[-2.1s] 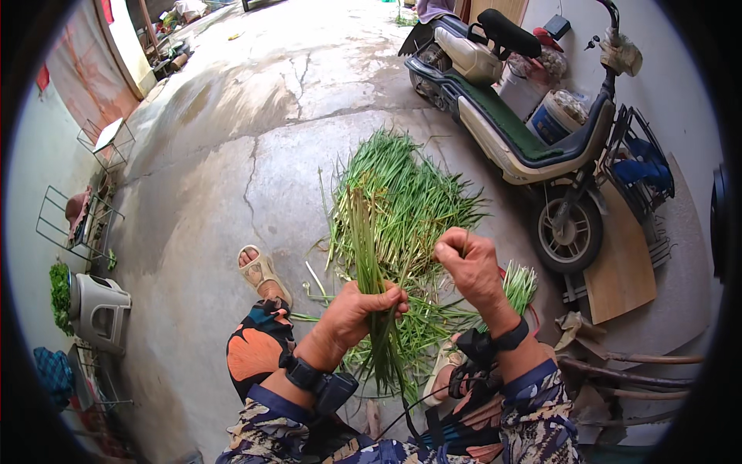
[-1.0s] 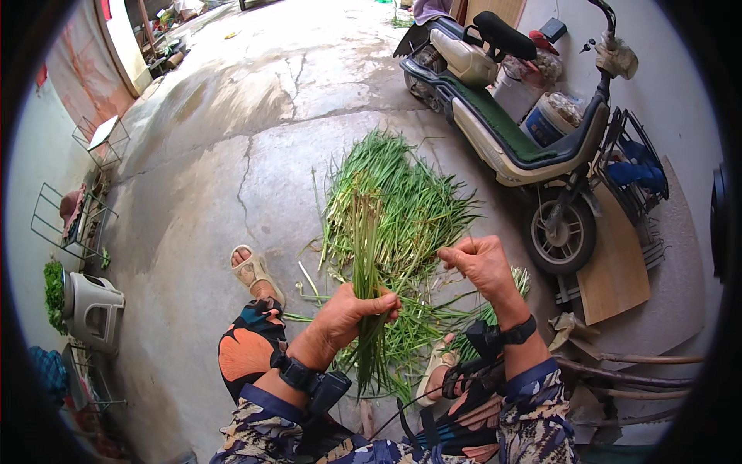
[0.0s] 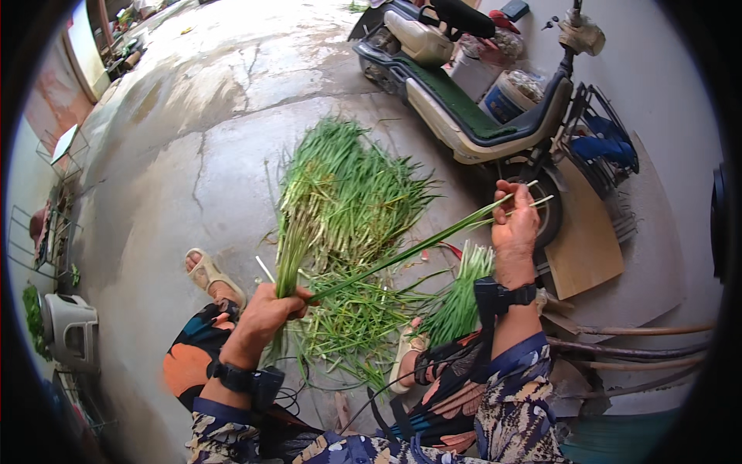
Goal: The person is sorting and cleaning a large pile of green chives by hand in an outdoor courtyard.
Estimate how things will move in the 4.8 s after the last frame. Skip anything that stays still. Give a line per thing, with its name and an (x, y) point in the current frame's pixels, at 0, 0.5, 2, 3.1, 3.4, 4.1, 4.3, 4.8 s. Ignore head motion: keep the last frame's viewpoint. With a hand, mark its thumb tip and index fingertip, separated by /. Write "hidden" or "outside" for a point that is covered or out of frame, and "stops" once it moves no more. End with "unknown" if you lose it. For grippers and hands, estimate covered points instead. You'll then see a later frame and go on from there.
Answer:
bunch of untrimmed green chives: (285, 284) (314, 289) (306, 268) (269, 265) (311, 262) (301, 284) (281, 266) (327, 284)
bunch of peeled white-stemmed chives: (446, 234) (403, 259) (408, 268) (409, 291) (404, 277) (464, 226) (468, 218) (378, 279)
left hand: (307, 298)/(315, 298) (338, 290)/(352, 265) (336, 259)/(339, 256) (299, 256)/(295, 255) (337, 253)/(346, 258) (319, 282)/(322, 290) (304, 260)/(314, 264) (349, 287)/(357, 259)
right hand: (532, 181)/(518, 182) (379, 218)/(375, 215) (375, 253)/(376, 243) (385, 272)/(382, 262) (378, 253)/(369, 258) (506, 177)/(498, 181) (520, 175)/(510, 178) (345, 254)/(343, 240)

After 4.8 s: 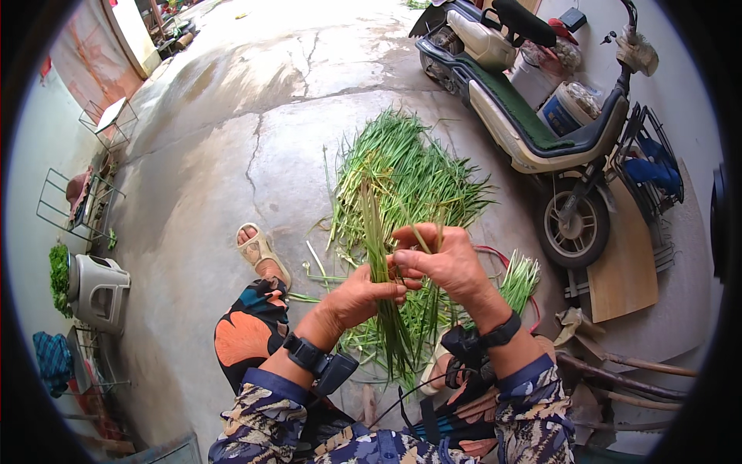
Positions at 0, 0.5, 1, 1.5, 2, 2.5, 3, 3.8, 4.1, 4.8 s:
bunch of untrimmed green chives: (380, 276) (372, 264) (370, 270) (381, 268) (381, 273) (382, 272) (364, 265) (361, 285) (348, 264) (394, 276)
bunch of peeled white-stemmed chives: (434, 276) (441, 269) (493, 254) (450, 275) (465, 270) (461, 267) (489, 270) (529, 242) (535, 228) (438, 273)
left hand: (403, 281)/(412, 255) (400, 260)/(403, 253) (403, 275)/(400, 274) (413, 274)/(411, 274) (409, 272)/(412, 276) (410, 271)/(412, 275) (391, 253)/(397, 256) (383, 296)/(386, 300) (372, 272)/(382, 274) (422, 281)/(426, 258)
right hand: (405, 248)/(403, 234) (418, 248)/(417, 241) (488, 207)/(495, 196) (417, 259)/(418, 258) (445, 232)/(438, 238) (446, 219)/(442, 215) (469, 228)/(468, 235) (585, 193)/(575, 194) (599, 201)/(588, 200) (416, 242)/(414, 235)

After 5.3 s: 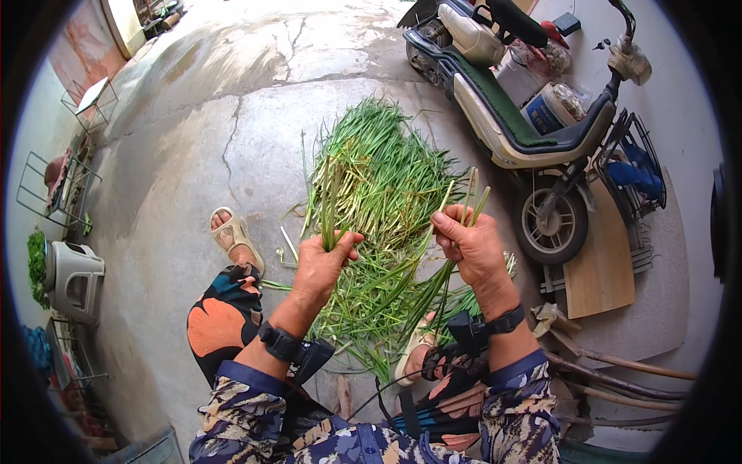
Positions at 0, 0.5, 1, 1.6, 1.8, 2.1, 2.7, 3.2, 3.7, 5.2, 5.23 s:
bunch of untrimmed green chives: (329, 246) (356, 254) (361, 260) (357, 260) (357, 258) (359, 261) (356, 256) (368, 260) (350, 266) (338, 255) (341, 256)
bunch of peeled white-stemmed chives: (450, 262) (429, 265) (446, 262) (431, 264) (429, 263) (433, 261) (476, 258) (456, 249) (500, 236) (465, 246) (471, 248)
left hand: (352, 230)/(360, 232) (391, 261)/(392, 257) (390, 271)/(388, 271) (389, 265)/(390, 266) (392, 262)/(391, 266) (392, 261)/(394, 270) (383, 257)/(387, 263) (389, 260)/(396, 263) (363, 271)/(368, 273) (373, 256)/(380, 257) (373, 258)/(378, 261)
right hand: (437, 213)/(439, 217) (396, 254)/(398, 241) (416, 249)/(418, 226) (401, 252)/(398, 246) (398, 249)/(396, 250) (404, 248)/(399, 248) (452, 216)/(453, 221) (471, 184)/(459, 194) (567, 196)/(558, 195) (490, 187)/(485, 187) (495, 188)/(490, 188)

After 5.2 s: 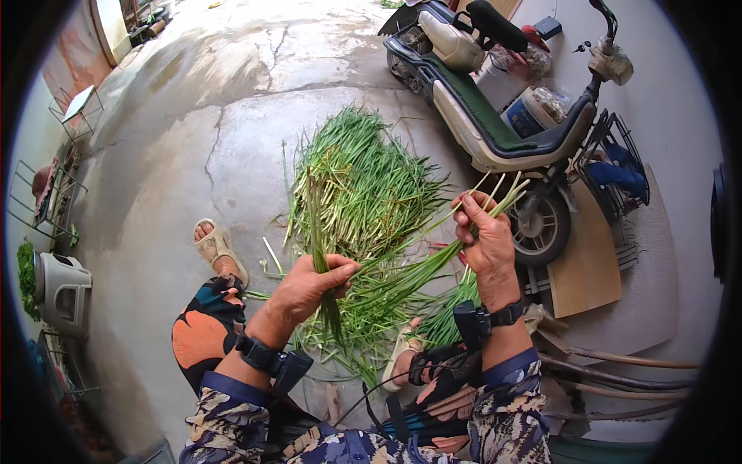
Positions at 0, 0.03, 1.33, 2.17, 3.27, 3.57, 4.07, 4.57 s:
bunch of untrimmed green chives: (321, 264) (324, 265) (364, 277) (341, 259) (326, 260) (322, 255) (295, 247) (311, 250)
bunch of peeled white-stemmed chives: (446, 253) (452, 254) (408, 269) (423, 270) (408, 277) (399, 280) (399, 284) (402, 287)
left hand: (355, 265)/(362, 266) (355, 267)/(361, 269) (381, 295)/(395, 258) (373, 255)/(376, 245) (363, 258)/(361, 256) (355, 248)/(353, 251) (305, 226)/(310, 242) (334, 231)/(343, 241)
right hand: (470, 194)/(465, 194) (475, 195)/(470, 195) (382, 231)/(378, 233) (398, 233)/(399, 236) (371, 259)/(381, 263) (364, 277)/(370, 269) (364, 277)/(363, 274) (369, 281)/(369, 280)

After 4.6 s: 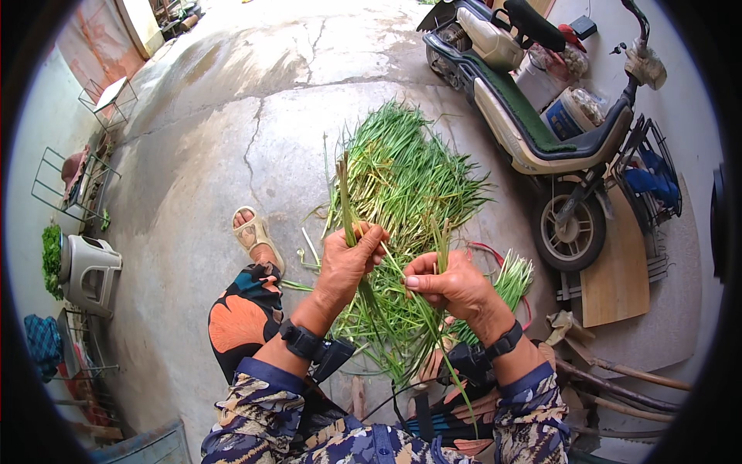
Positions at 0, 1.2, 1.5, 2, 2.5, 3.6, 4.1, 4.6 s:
bunch of untrimmed green chives: (351, 241) (390, 263) (378, 264) (338, 242) (383, 267) (350, 250) (397, 261) (372, 248)
bunch of peeled white-stemmed chives: (442, 283) (448, 279) (492, 252) (530, 231) (449, 270) (507, 262) (450, 263) (447, 266)
left hand: (377, 224)/(384, 234) (420, 261)/(425, 273) (403, 264)/(404, 279) (358, 238)/(362, 249) (407, 280)/(422, 249) (353, 227)/(368, 224) (404, 248)/(418, 247) (407, 243)/(406, 243)
right hand: (409, 275)/(409, 274) (428, 237)/(418, 248) (535, 183)/(520, 190) (600, 197)/(584, 195) (412, 252)/(413, 224) (488, 224)/(485, 236) (425, 236)/(425, 231) (419, 246)/(420, 245)

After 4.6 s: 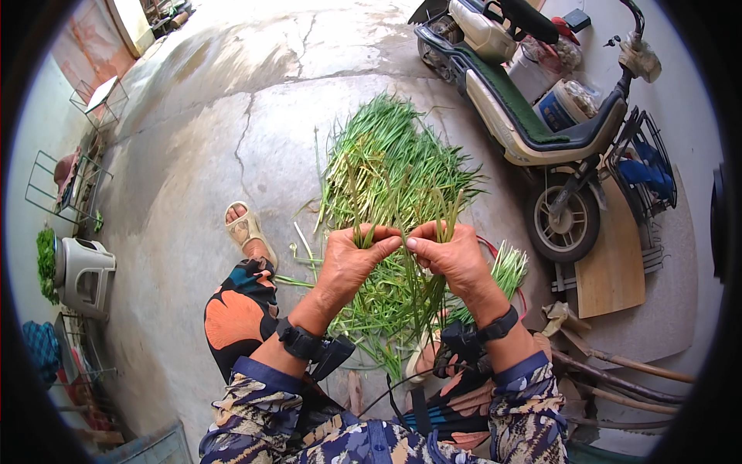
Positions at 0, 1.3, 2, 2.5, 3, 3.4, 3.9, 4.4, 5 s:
bunch of untrimmed green chives: (363, 241) (333, 228) (340, 232) (351, 241) (365, 244) (377, 269) (355, 268) (339, 238) (385, 263)
bunch of peeled white-stemmed chives: (439, 258) (447, 271) (436, 277) (432, 277) (442, 271) (466, 259) (520, 239) (533, 233) (430, 268)
left hand: (399, 235)/(397, 236) (362, 215)/(361, 228) (376, 224)/(378, 238) (386, 240)/(386, 234) (397, 248)/(400, 245) (400, 276)/(400, 284) (367, 274)/(368, 280) (366, 248)/(369, 215) (406, 283)/(421, 236)
right hand: (410, 239)/(412, 238) (419, 260)/(419, 253) (405, 272)/(408, 262) (404, 264)/(406, 263) (415, 248)/(413, 245) (481, 195)/(475, 201) (578, 193)/(571, 194) (583, 192)/(573, 191) (400, 248)/(394, 244)

